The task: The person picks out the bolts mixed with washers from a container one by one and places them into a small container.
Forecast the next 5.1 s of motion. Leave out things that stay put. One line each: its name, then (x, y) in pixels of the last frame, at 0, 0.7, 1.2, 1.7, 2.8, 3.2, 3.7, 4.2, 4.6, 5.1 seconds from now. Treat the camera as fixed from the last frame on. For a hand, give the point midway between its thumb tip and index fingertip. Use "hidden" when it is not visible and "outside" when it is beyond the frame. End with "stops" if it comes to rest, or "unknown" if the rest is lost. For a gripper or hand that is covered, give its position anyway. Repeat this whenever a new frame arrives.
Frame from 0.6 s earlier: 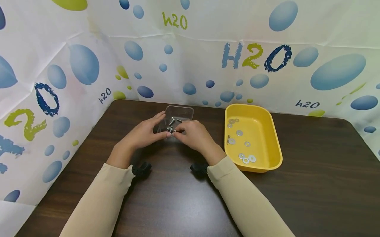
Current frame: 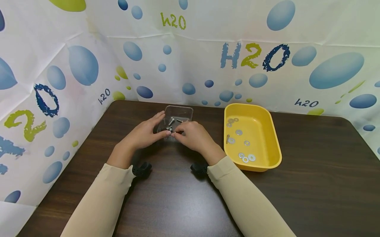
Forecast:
right hand: (168, 135) (168, 135) (169, 128) (206, 106) (224, 130) (223, 139) (223, 139) (224, 141) (225, 145) (226, 145)

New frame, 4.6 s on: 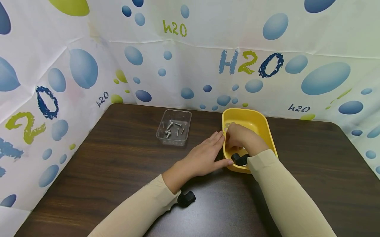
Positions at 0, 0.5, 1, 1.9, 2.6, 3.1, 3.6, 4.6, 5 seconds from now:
small silver bolt: hidden hidden hidden hidden (228, 118) (206, 112) (188, 113) (177, 131) (176, 134)
right hand: (223, 148) (224, 148) (227, 143) (229, 135) (224, 120) (200, 114) (182, 115) (172, 132) (171, 135)

